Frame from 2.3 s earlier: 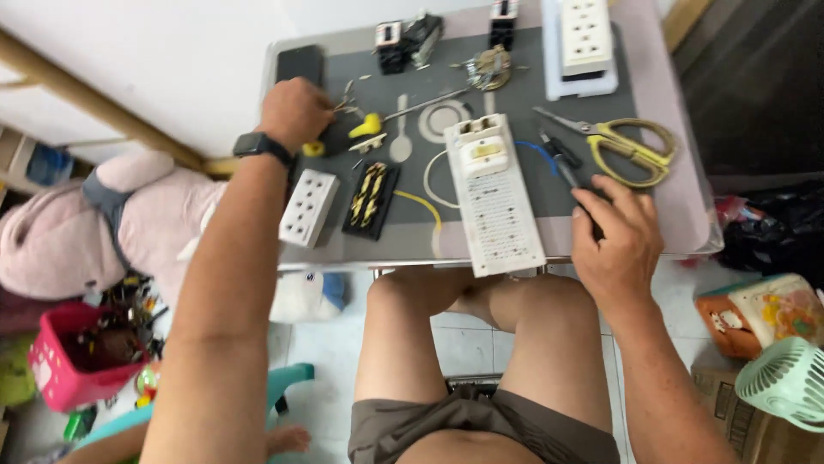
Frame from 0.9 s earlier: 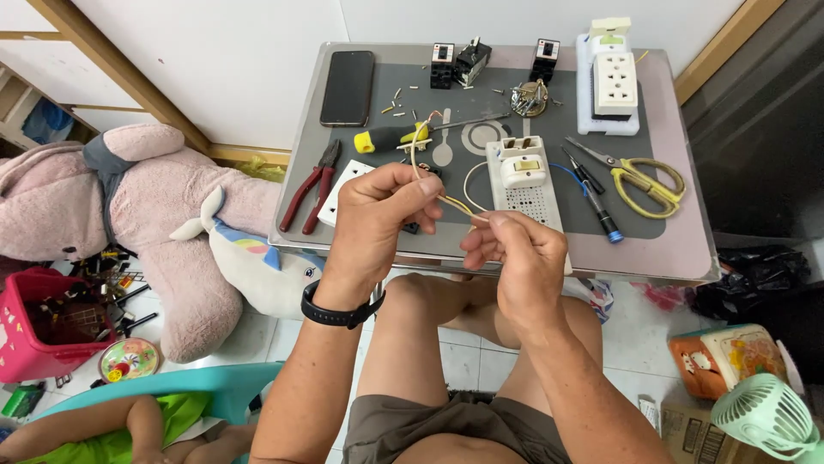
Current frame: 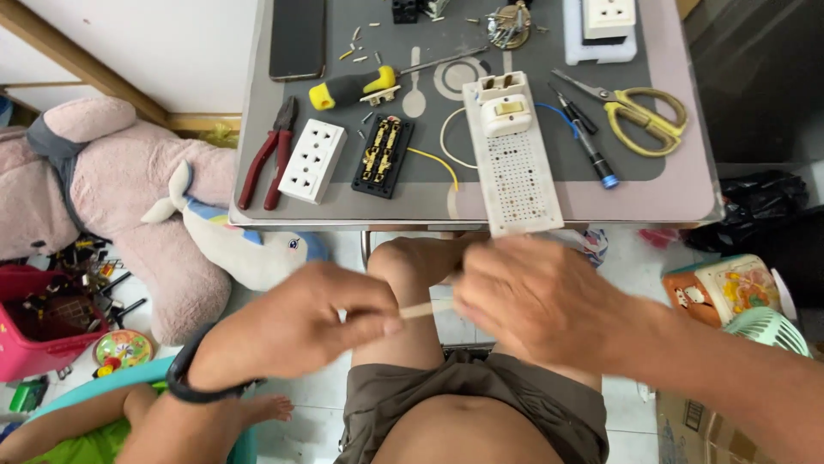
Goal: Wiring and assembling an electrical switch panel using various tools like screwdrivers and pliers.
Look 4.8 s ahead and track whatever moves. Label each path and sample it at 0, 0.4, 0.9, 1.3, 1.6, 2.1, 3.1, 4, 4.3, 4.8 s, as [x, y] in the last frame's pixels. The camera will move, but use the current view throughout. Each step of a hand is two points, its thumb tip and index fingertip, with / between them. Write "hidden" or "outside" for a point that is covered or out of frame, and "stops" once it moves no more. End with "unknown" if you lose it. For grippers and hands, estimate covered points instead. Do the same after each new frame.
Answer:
short white wire: [418, 311] [389, 265] [405, 270] [407, 270] [412, 263] [372, 223] [509, 263] [457, 192] [491, 282] [493, 291]
black socket base with brass contacts: [382, 155] [382, 155] [382, 155] [382, 155] [382, 155] [382, 155] [383, 146] [448, 171] [464, 181] [489, 192]
left hand: [396, 325]/[376, 339] [372, 288]/[344, 311] [395, 288]/[377, 320] [370, 284]/[363, 298] [385, 280]/[369, 291] [362, 248]/[354, 253] [385, 175]/[363, 149] [403, 209]/[432, 185] [445, 239]/[432, 191] [452, 227]/[456, 214]
right hand: [454, 288]/[497, 311] [478, 281]/[503, 224] [434, 263]/[446, 250] [511, 284]/[526, 321] [460, 267]/[474, 241] [527, 259]/[514, 276] [540, 266]/[515, 257] [481, 205]/[476, 200] [487, 196]/[466, 197] [487, 209]/[481, 230]

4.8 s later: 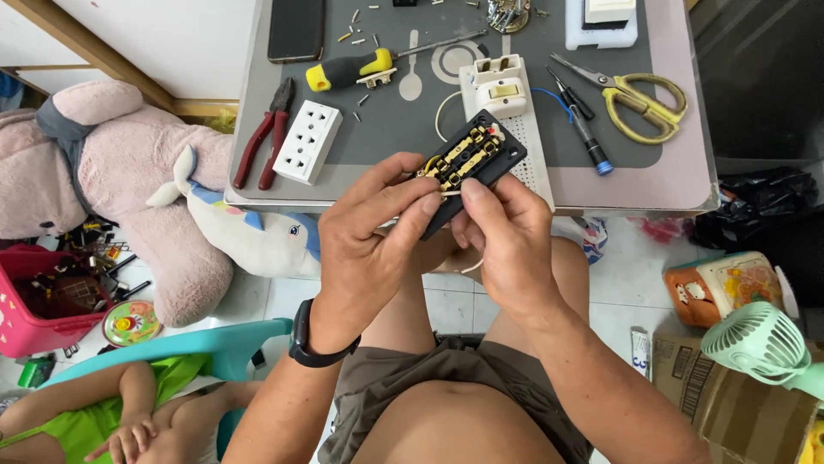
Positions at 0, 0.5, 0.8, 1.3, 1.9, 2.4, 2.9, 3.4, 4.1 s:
short white wire: [471, 267] [477, 263] [448, 167] [435, 234] [428, 207] [429, 204] [421, 203] [429, 197] [431, 195]
black socket base with brass contacts: [466, 165] [461, 172] [453, 147] [420, 156] [407, 158] [413, 155] [412, 156] [416, 156] [420, 147]
left hand: [431, 200]/[436, 187] [441, 203]/[439, 196] [433, 165]/[430, 160] [406, 176]/[408, 166] [404, 182]/[406, 175] [405, 183]/[408, 177] [403, 181]/[408, 175] [407, 165]/[407, 171] [411, 156]/[408, 168]
right hand: [469, 186]/[464, 207] [463, 203]/[454, 201] [460, 185]/[497, 153] [415, 170]/[413, 174] [416, 168]/[418, 173] [420, 166]/[419, 175] [419, 168]/[416, 170] [421, 162]/[422, 172] [422, 163]/[426, 171]

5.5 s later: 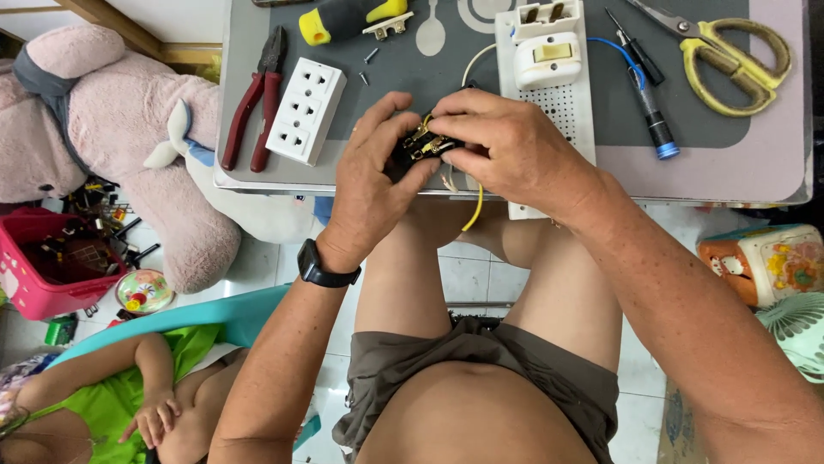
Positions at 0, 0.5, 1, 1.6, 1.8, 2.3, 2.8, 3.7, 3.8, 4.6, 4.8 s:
black socket base with brass contacts: [425, 142] [417, 141] [410, 139] [414, 128] [418, 120] [432, 111] [418, 129] [425, 132] [428, 130] [432, 116] [430, 114]
left hand: [438, 158]/[422, 118] [432, 168]/[419, 115] [425, 166]/[414, 120] [427, 155]/[424, 137] [431, 147]/[432, 139] [433, 141]/[442, 133] [431, 153]/[418, 125] [439, 162]/[424, 115] [442, 165]/[426, 115] [442, 152]/[418, 103] [439, 151]/[415, 99]
right hand: [447, 147]/[423, 121] [443, 138]/[436, 144] [442, 135]/[428, 145] [441, 135]/[437, 138] [446, 136]/[439, 139] [453, 135]/[443, 134] [440, 134]/[438, 138] [442, 136]/[451, 140] [444, 136]/[457, 140] [451, 118]/[448, 132] [453, 130]/[452, 146]

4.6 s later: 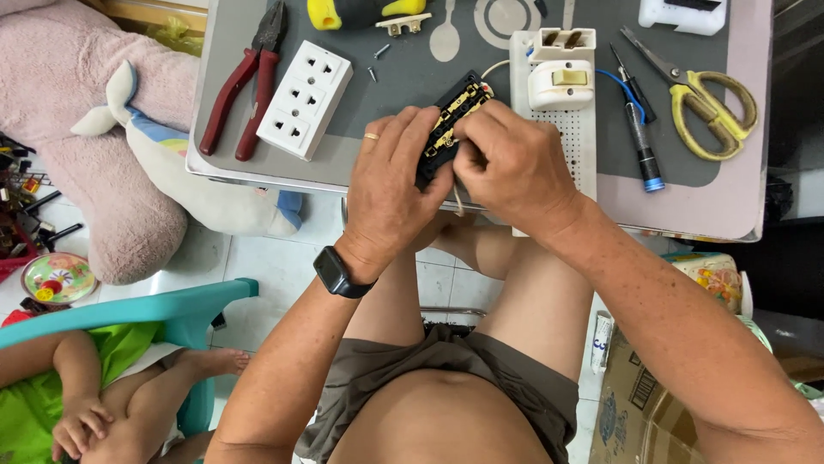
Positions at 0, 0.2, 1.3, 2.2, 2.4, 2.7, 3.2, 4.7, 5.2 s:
short white wire: [457, 197] [463, 196] [527, 341] [486, 382] [479, 393] outside [519, 297] [498, 422] [561, 419]
left hand: [448, 162]/[436, 109] [446, 160]/[434, 105] [513, 253]/[508, 257] [544, 281]/[557, 278] [582, 348]/[584, 346] outside [615, 250]/[560, 256] [558, 443]/[547, 429] [597, 397]/[574, 361]
right hand: [468, 130]/[462, 144] [468, 142]/[466, 158] [494, 288]/[470, 255] [529, 311]/[499, 308] [517, 354]/[508, 357] [557, 452]/[522, 427] [480, 303]/[499, 316] [503, 441]/[453, 404] [474, 344]/[539, 328]

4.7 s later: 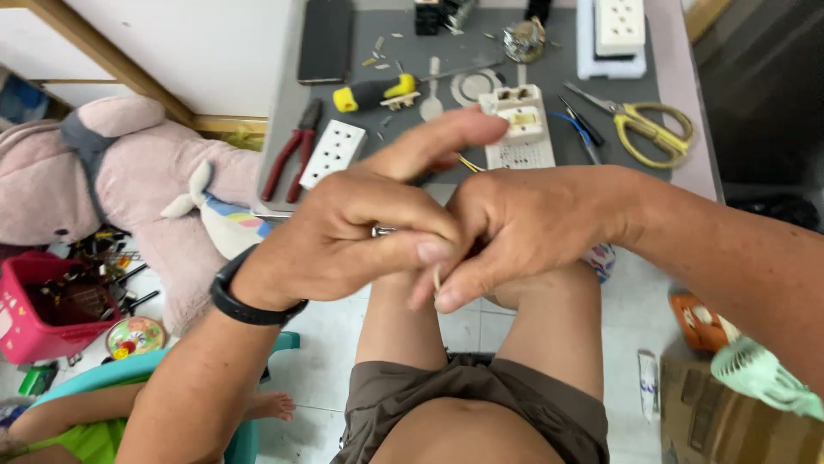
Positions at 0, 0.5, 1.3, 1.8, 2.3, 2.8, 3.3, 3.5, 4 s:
short white wire: [438, 278] [489, 291] [452, 235] [455, 195] [487, 167] [471, 155] [444, 158] stops
black socket base with brass contacts: [436, 146] [436, 146] [436, 146] [436, 146] [436, 146] [436, 146] [423, 136] stops
left hand: [444, 241]/[458, 265] [456, 211]/[475, 232] [451, 206]/[466, 232] [431, 163]/[426, 188] [394, 218]/[386, 245] [364, 153]/[359, 101] [428, 172]/[423, 150] [426, 169]/[425, 160] [421, 170]/[422, 165]
right hand: [449, 304]/[425, 303] [444, 276]/[484, 254] [439, 267]/[480, 256] [466, 206]/[473, 211] [512, 170]/[499, 161] [492, 156]/[480, 146] [463, 148]/[454, 151] [462, 148]/[454, 154] [455, 145]/[457, 157]

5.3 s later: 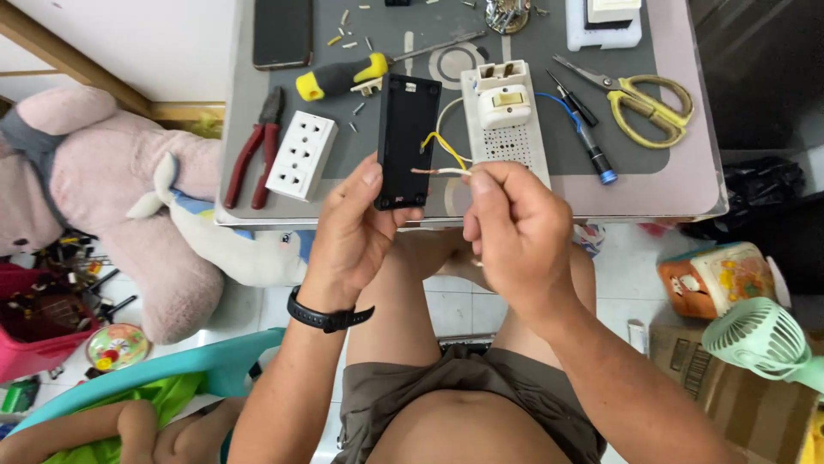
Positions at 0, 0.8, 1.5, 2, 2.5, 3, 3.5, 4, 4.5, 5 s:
short white wire: [451, 171] [412, 190] [413, 224] [424, 218] [431, 233] [434, 235] [436, 236] [413, 228] [418, 224] [432, 210]
black socket base with brass contacts: [407, 142] [452, 157] [414, 168] [387, 140] [386, 142] [384, 145] [388, 145] [389, 141] [399, 143] [422, 136]
left hand: [379, 170]/[398, 141] [436, 220]/[393, 139] [402, 176]/[400, 166] [395, 174]/[391, 169] [390, 163]/[391, 163] [389, 164]/[391, 163] [392, 165]/[392, 165] [394, 164]/[395, 163] [398, 159]/[395, 167] [408, 144]/[400, 158]
right hand: [484, 178]/[463, 186] [453, 185]/[429, 214] [422, 185]/[422, 171] [405, 167]/[403, 170] [405, 163]/[410, 170] [409, 160]/[413, 170] [417, 163]/[420, 175] [408, 161]/[410, 165] [415, 161]/[417, 164] [423, 153]/[419, 145]

